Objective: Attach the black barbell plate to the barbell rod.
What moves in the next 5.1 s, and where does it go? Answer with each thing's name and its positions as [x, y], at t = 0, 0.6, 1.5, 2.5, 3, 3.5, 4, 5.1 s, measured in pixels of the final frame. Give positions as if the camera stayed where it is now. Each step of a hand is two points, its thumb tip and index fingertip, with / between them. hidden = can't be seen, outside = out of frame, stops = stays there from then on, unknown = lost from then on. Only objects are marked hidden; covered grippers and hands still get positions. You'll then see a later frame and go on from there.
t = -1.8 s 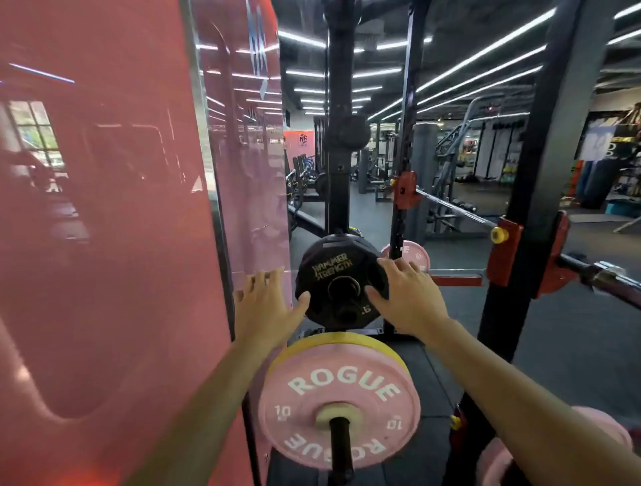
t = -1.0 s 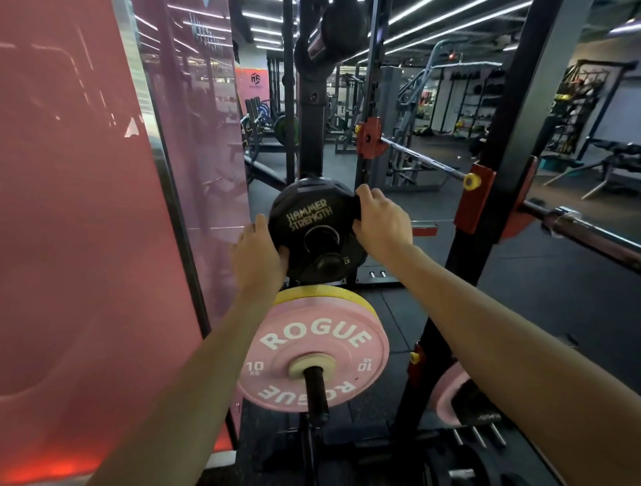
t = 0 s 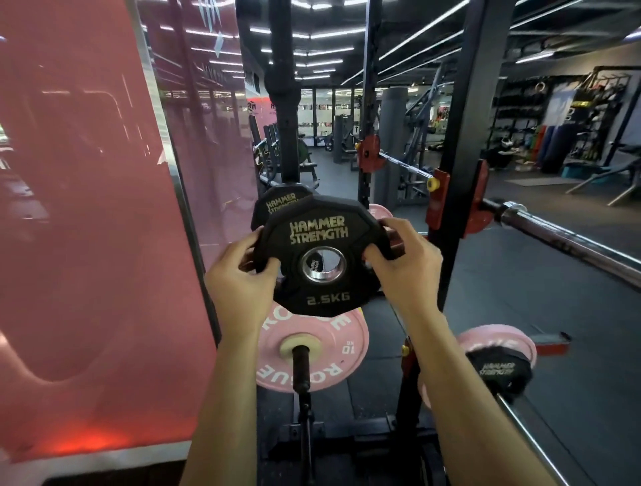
black 2.5 kg Hammer Strength plate: [322, 259] [515, 306] outside outside outside [602, 282] [539, 249] [504, 222]
left hand: [270, 259]/[259, 231] [465, 295]/[454, 262] outside outside outside outside/[595, 255] [572, 236]/[525, 221] [533, 219]/[511, 211]
right hand: [370, 244]/[379, 223] [614, 311]/[640, 281] outside outside outside outside [612, 233]/[622, 216] [573, 213]/[576, 207]

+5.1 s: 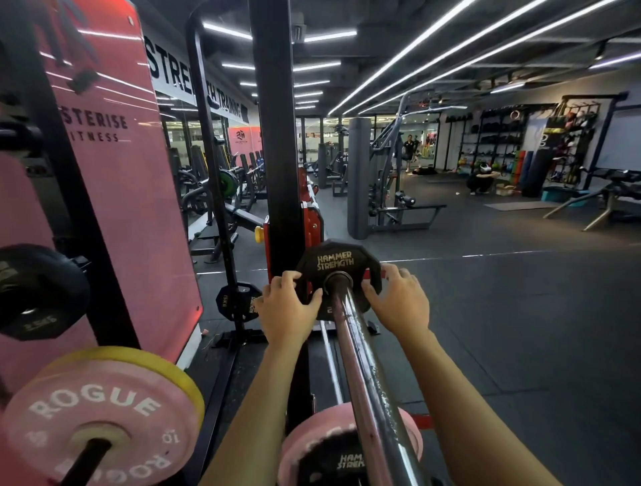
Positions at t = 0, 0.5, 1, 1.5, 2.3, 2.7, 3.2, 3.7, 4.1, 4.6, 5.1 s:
black 2.5 kg Hammer Strength plate: [35, 293] [35, 293] [35, 293] [35, 293] [35, 293] [35, 293] [35, 293] [35, 293] [32, 292] [11, 300] outside
left hand: [319, 289]/[298, 278] [347, 400]/[327, 381] outside unknown
right hand: [368, 282]/[383, 271] [424, 378]/[435, 342] outside unknown

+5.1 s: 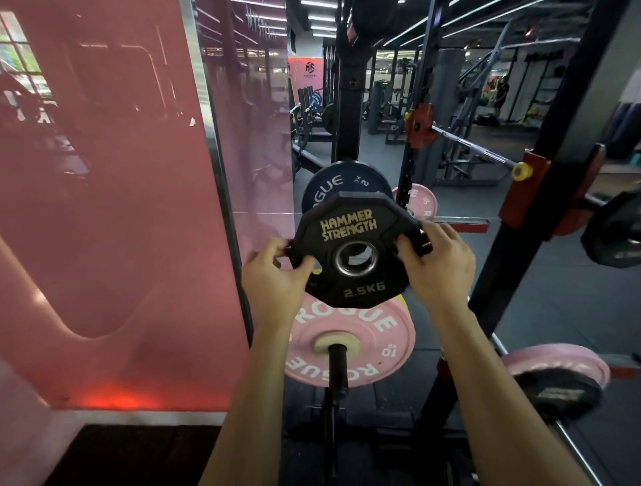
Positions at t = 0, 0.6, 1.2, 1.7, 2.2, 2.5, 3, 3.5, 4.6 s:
black 2.5 kg Hammer Strength plate: [355, 253] [615, 390] outside outside outside outside outside outside outside
left hand: [310, 257]/[295, 247] [517, 377]/[496, 348] outside outside outside outside outside outside outside
right hand: [404, 235]/[413, 228] outside unknown

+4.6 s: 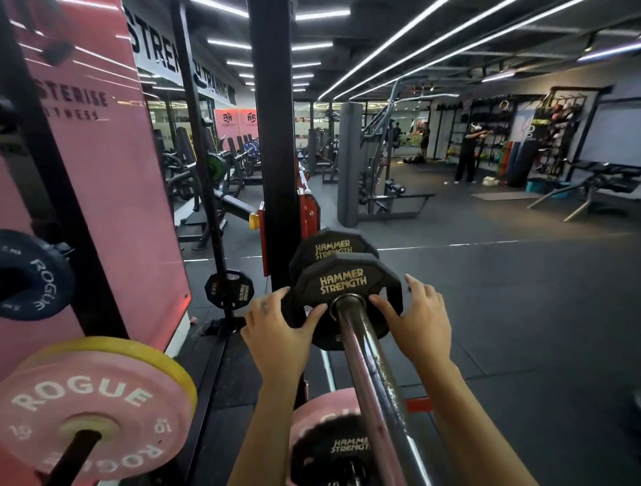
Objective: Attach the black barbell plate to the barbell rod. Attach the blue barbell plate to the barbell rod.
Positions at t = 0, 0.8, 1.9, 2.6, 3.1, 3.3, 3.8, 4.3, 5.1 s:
black 2.5 kg Hammer Strength plate: [347, 301] [336, 277] stops
left hand: [324, 305]/[288, 291] [318, 283]/[284, 270] outside unknown
right hand: [376, 294]/[411, 275] [365, 273]/[390, 261] outside/[501, 434] unknown

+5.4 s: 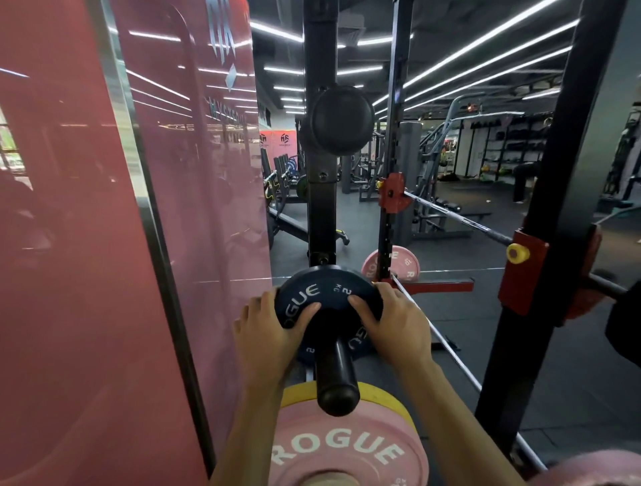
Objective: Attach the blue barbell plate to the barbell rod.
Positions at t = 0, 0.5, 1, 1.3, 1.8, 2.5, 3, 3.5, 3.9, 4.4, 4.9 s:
blue 2 kg Rogue plate: [329, 313] [329, 337] [334, 392] [348, 474] outside hidden hidden outside outside outside outside
left hand: [315, 304]/[283, 295] [313, 331]/[281, 315] [309, 385]/[274, 356] [319, 469]/[277, 430] unknown
right hand: [355, 295]/[373, 297] [361, 320]/[382, 315] [376, 369]/[399, 354] [405, 457]/[429, 426] unknown

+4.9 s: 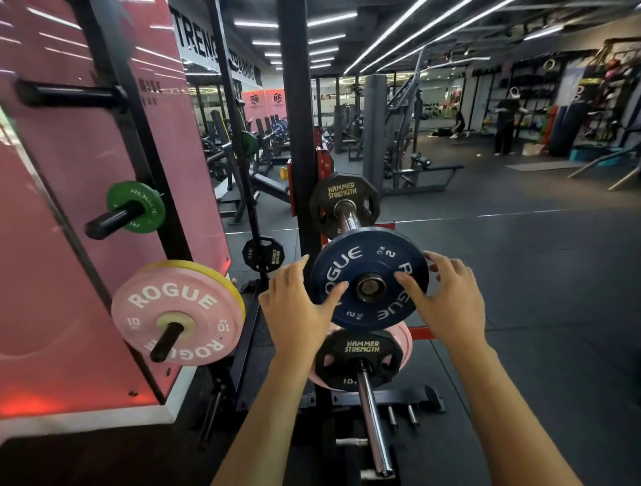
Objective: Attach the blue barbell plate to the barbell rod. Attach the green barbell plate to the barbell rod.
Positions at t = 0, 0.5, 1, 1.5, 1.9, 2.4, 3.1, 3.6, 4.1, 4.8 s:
blue 2 kg Rogue plate: [369, 281] [361, 260] [355, 233] [350, 220] [349, 218] [346, 211] stops
left hand: [345, 281]/[307, 257] [341, 250]/[311, 234] [334, 219]/[309, 211] [331, 206]/[307, 197] [331, 208]/[308, 201] [341, 242]/[315, 231] [308, 330]/[282, 301] outside outside outside
right hand: [400, 273]/[426, 254] [386, 246]/[407, 234] [370, 217]/[387, 210] [361, 200]/[381, 195] [364, 205]/[384, 201] [392, 239]/[414, 230] [396, 328]/[421, 306] [76, 438]/[150, 378] outside [75, 267]/[107, 250]

